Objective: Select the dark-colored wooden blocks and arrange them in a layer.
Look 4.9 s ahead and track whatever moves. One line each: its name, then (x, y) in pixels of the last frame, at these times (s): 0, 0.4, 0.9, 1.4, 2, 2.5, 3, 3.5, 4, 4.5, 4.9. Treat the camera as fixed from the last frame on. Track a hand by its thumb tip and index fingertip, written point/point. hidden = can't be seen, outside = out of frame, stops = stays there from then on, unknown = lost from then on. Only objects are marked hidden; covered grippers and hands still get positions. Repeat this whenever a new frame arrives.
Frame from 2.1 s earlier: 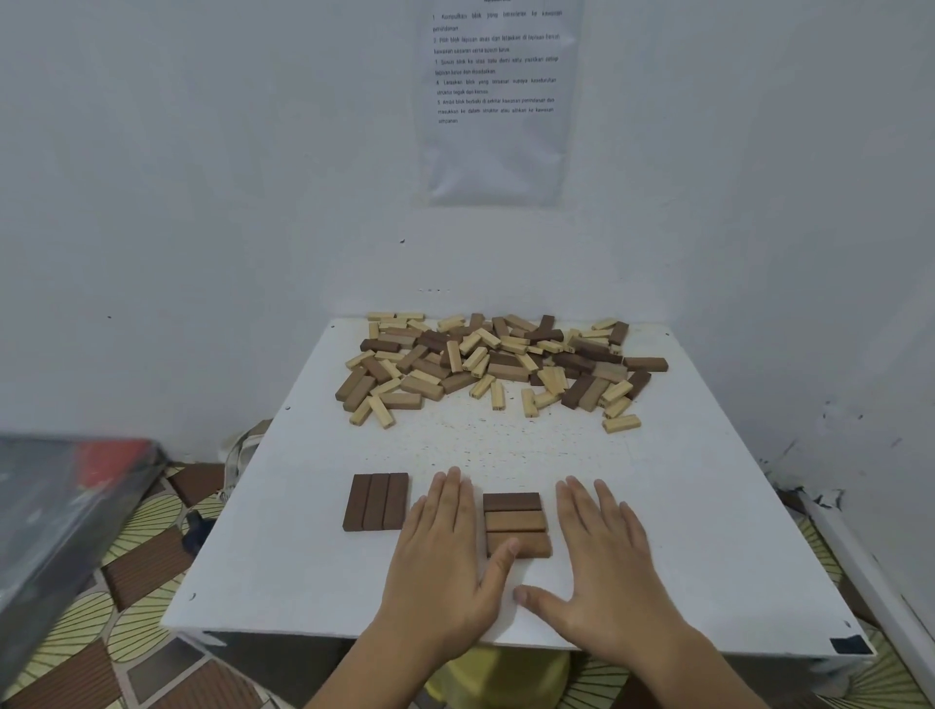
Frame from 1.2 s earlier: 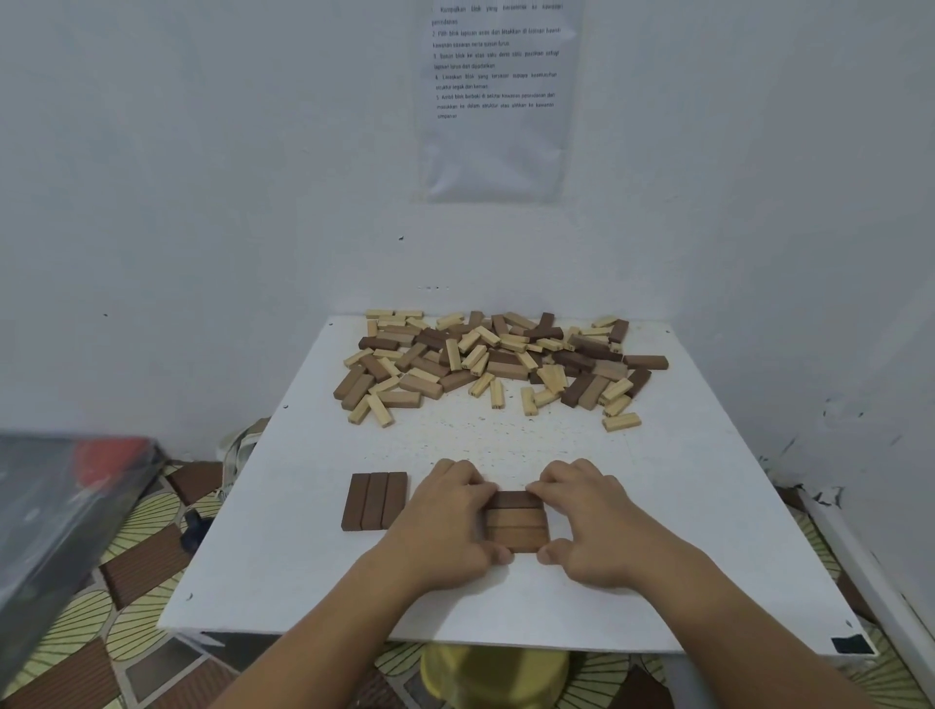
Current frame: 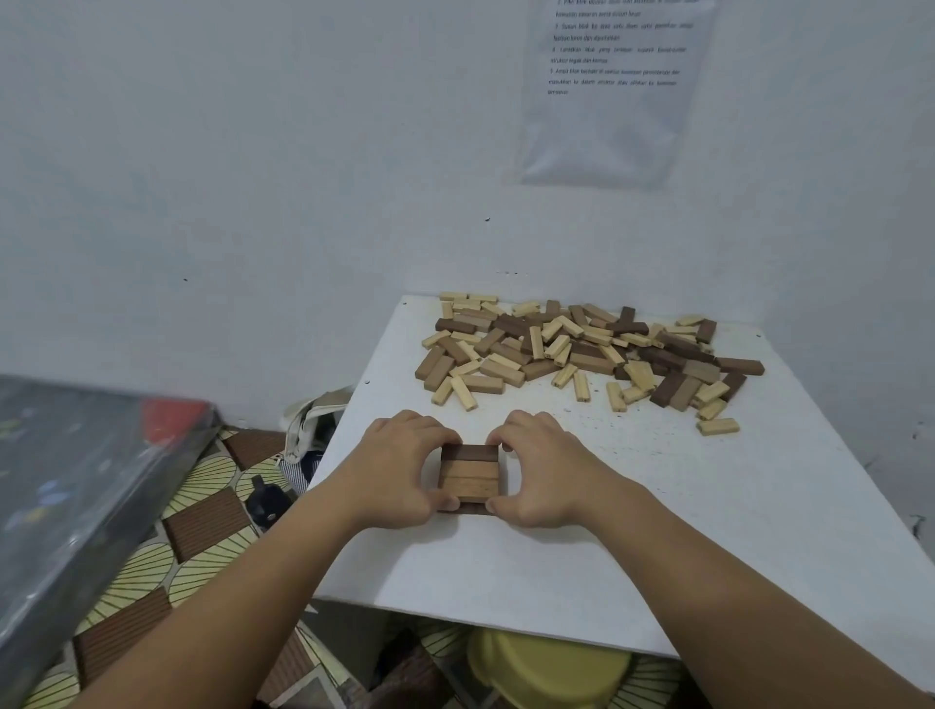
left hand: (457, 498)/(459, 442) (456, 500)/(460, 449) (457, 501)/(459, 447) (461, 510)/(459, 456) (463, 509)/(460, 455) (460, 507)/(457, 460) (467, 512)/(463, 458) (464, 515)/(457, 473) (466, 489)/(450, 410) (419, 410)/(435, 402) (437, 418)/(451, 408)
right hand: (485, 496)/(486, 439) (483, 502)/(486, 448) (483, 503)/(484, 445) (484, 502)/(485, 448) (476, 511)/(487, 459) (476, 508)/(489, 460) (473, 510)/(486, 460) (474, 511)/(486, 469) (481, 492)/(505, 404) (513, 423)/(507, 408) (501, 419)/(491, 409)

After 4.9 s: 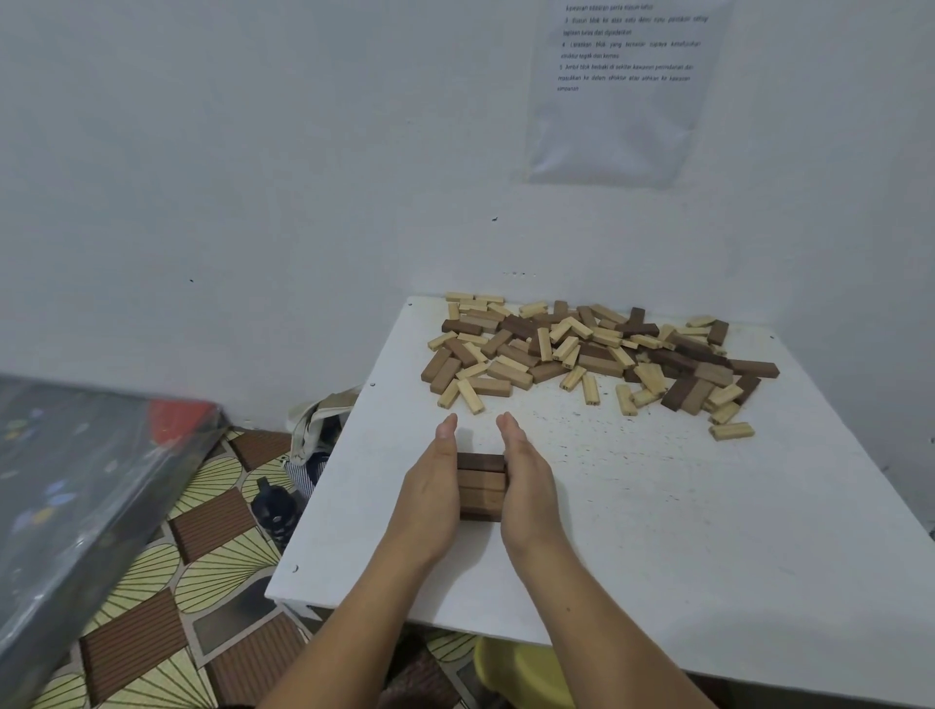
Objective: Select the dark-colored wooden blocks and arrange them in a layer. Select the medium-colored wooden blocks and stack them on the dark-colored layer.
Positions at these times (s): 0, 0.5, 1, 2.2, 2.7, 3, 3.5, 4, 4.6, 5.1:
left hand: (445, 422)/(458, 411) (451, 424)/(463, 412) (453, 503)/(461, 429) (447, 424)/(450, 408) (440, 421)/(457, 408) (446, 430)/(460, 414) (448, 427)/(462, 413) (493, 442)/(506, 394) (710, 356)/(671, 351) (696, 368)/(670, 349)
right hand: (510, 423)/(499, 413) (510, 428)/(500, 409) (499, 512)/(500, 429) (501, 442)/(514, 408) (510, 424)/(501, 413) (503, 427)/(497, 410) (503, 431)/(499, 409) (623, 456)/(617, 418) (761, 370)/(753, 370) (741, 364)/(760, 370)

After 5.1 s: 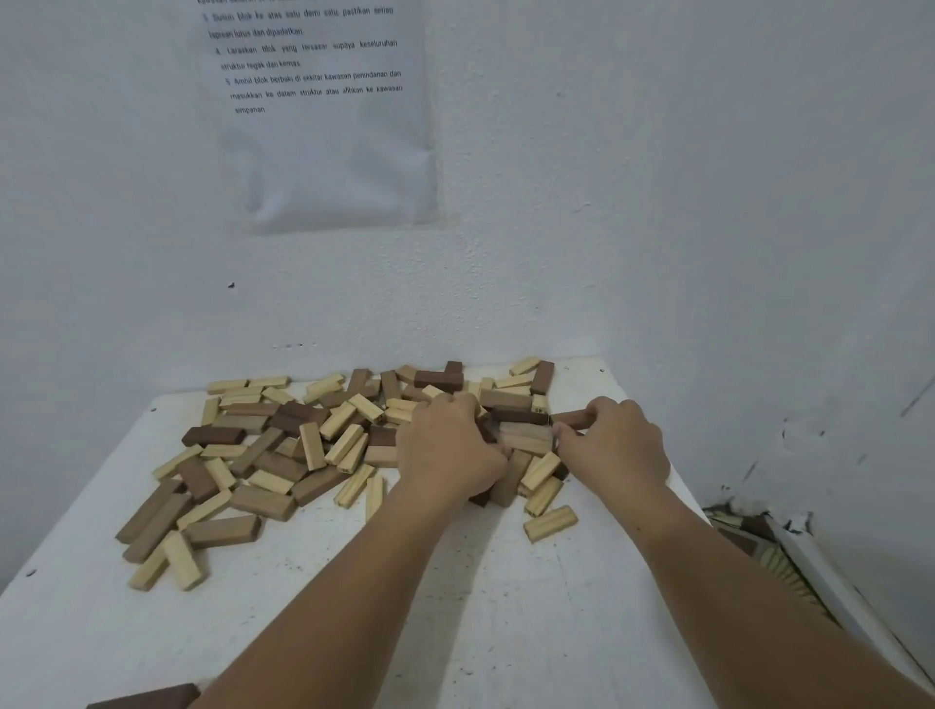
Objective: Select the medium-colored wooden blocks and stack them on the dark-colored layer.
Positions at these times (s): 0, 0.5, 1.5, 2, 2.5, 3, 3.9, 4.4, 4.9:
dark brown wooden block: hidden (478, 494) (433, 611) (433, 616) (412, 651) (418, 643) (415, 654) stops
medium brown wooden block: (579, 418) (582, 420) (571, 420) (547, 432) (457, 632) (456, 630) (456, 630) (456, 630) (450, 637)
dark brown wooden block: (565, 455) (565, 455) (565, 455) (565, 455) (565, 455) (566, 462) (494, 656) (476, 641) (476, 638)
left hand: (505, 439)/(477, 417) (487, 527)/(496, 466) (448, 657)/(436, 554) (449, 659)/(439, 557) (431, 681)/(427, 576) (426, 681)/(420, 581) (434, 691)/(420, 591) (429, 705)/(422, 597) (438, 702)/(430, 580)
right hand: (559, 421)/(584, 420) (572, 426)/(592, 436) (560, 430)/(587, 425) (550, 469)/(537, 441) (470, 690)/(439, 571) (610, 501)/(554, 441) (513, 650)/(487, 623) (490, 698)/(459, 571) (465, 697)/(443, 527)

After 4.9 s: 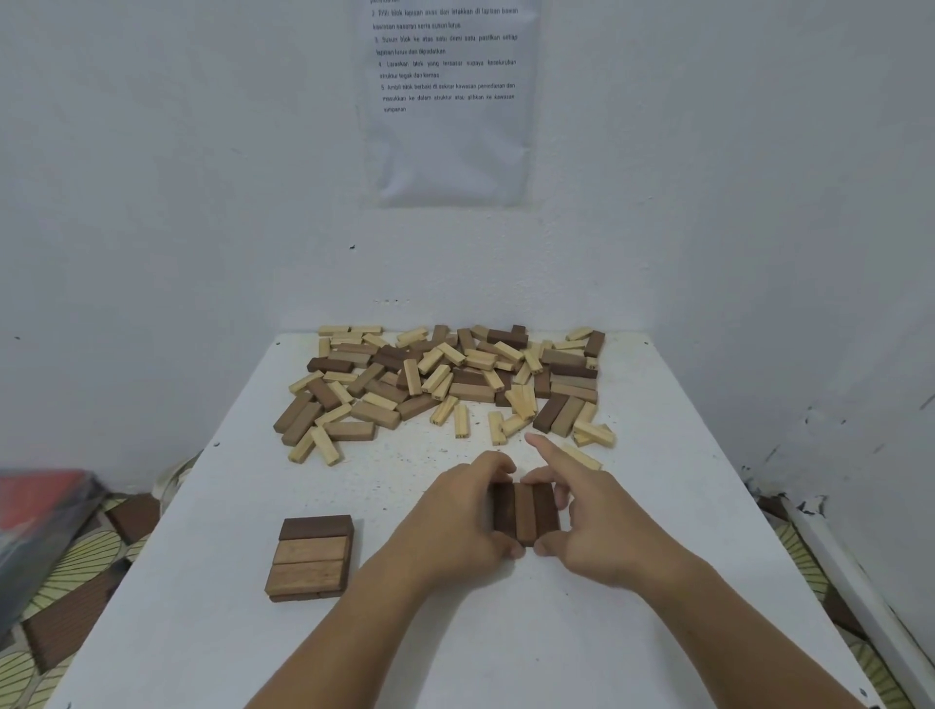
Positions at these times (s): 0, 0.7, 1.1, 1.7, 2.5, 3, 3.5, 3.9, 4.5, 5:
dark brown wooden block: (504, 510) (487, 537) (487, 535) (485, 531) (260, 540) (269, 548) stops
medium brown wooden block: (524, 513) (508, 538) (508, 538) (506, 534) (287, 535) (294, 545) stops
dark brown wooden block: (546, 510) (530, 537) (530, 536) (528, 533) (298, 540) (306, 547) (312, 548) stops
left hand: (519, 545)/(514, 469) (501, 568)/(502, 482) (502, 568)/(502, 482) (499, 565)/(494, 503) (274, 583)/(257, 502) (279, 587)/(265, 512) (282, 590)/(270, 514) (282, 588)/(273, 513) (283, 590)/(272, 518) (282, 591)/(277, 520)
right hand: (537, 546)/(526, 433) (521, 575)/(506, 466) (520, 575)/(508, 467) (519, 575)/(511, 507) (294, 578)/(291, 523) (300, 587)/(303, 534) (307, 586)/(308, 536) (305, 586)/(306, 536) stops

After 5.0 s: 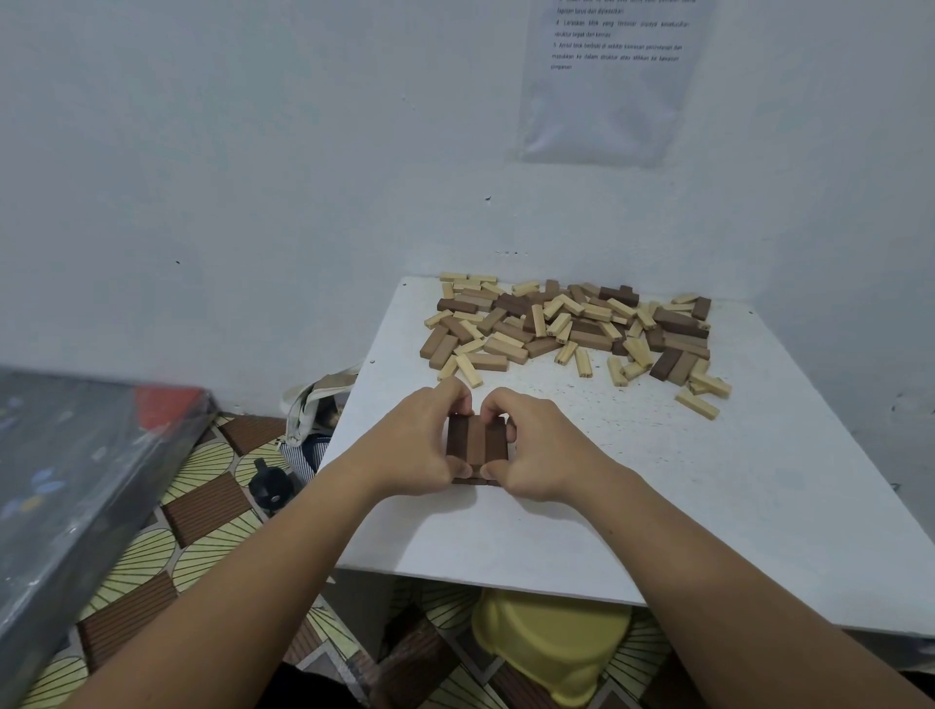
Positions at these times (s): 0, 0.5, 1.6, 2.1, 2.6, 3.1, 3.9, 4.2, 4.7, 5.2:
left hand: (467, 470)/(464, 415) (466, 477)/(473, 383) (434, 375)/(463, 369) (444, 376)/(469, 369) (445, 382)/(461, 373) (480, 470)/(477, 396) (483, 468)/(486, 387) (478, 471)/(484, 386) (480, 471)/(483, 389) (480, 478)/(482, 383)
right hand: (488, 469)/(485, 425) (491, 477)/(487, 391) (510, 389)/(495, 383) (506, 389)/(492, 381) (505, 403)/(499, 383) (498, 477)/(493, 395) (496, 474)/(501, 387) stops

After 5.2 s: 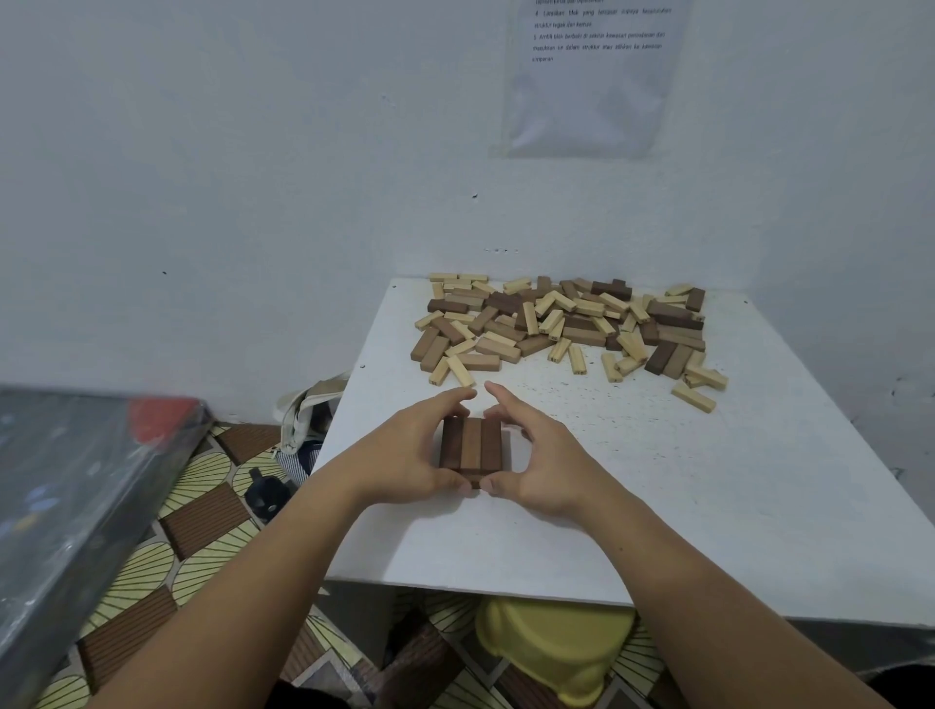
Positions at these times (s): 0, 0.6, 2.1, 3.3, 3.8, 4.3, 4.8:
dark brown wooden block: hidden hidden (661, 360) (623, 448) stops
tan wooden block: hidden hidden (682, 358) (646, 453) stops
medium brown wooden block: hidden hidden (686, 338) (686, 338) (682, 341) (690, 344) (664, 449)
left hand: (473, 483)/(472, 385) (466, 482)/(469, 391) (650, 368)/(677, 351) (648, 481)/(627, 407) (660, 477)/(643, 412) (659, 477)/(629, 397) (652, 478)/(627, 406)
right hand: (490, 478)/(494, 382) (488, 481)/(490, 383) (708, 382)/(683, 360) (664, 450)/(656, 404) (674, 366)/(670, 342) (680, 338)/(672, 344) (673, 444)/(649, 420)

